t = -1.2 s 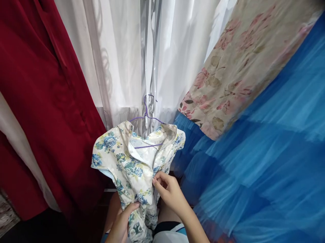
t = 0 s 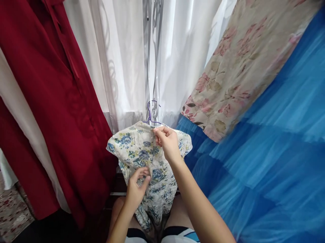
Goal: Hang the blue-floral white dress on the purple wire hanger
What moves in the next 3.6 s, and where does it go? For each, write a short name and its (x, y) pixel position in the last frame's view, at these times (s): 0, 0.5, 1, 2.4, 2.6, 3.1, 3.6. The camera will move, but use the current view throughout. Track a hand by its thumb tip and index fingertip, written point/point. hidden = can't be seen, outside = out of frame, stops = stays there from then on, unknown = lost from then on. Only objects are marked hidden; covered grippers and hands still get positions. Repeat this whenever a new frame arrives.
blue-floral white dress: (150, 169) (149, 170) (148, 170) (177, 181) (159, 174) (148, 165) (150, 161)
left hand: (149, 176)/(149, 171) (147, 129)/(148, 130) (113, 148)/(114, 152) (154, 192)/(155, 196) (138, 168)/(138, 172) (110, 142)/(113, 143) (122, 122)/(121, 119)
right hand: (155, 129)/(155, 132) (151, 138)/(151, 142) (156, 170)/(159, 175) (192, 140)/(194, 140) (171, 130)/(171, 130) (163, 133)/(164, 135) (170, 131)/(167, 134)

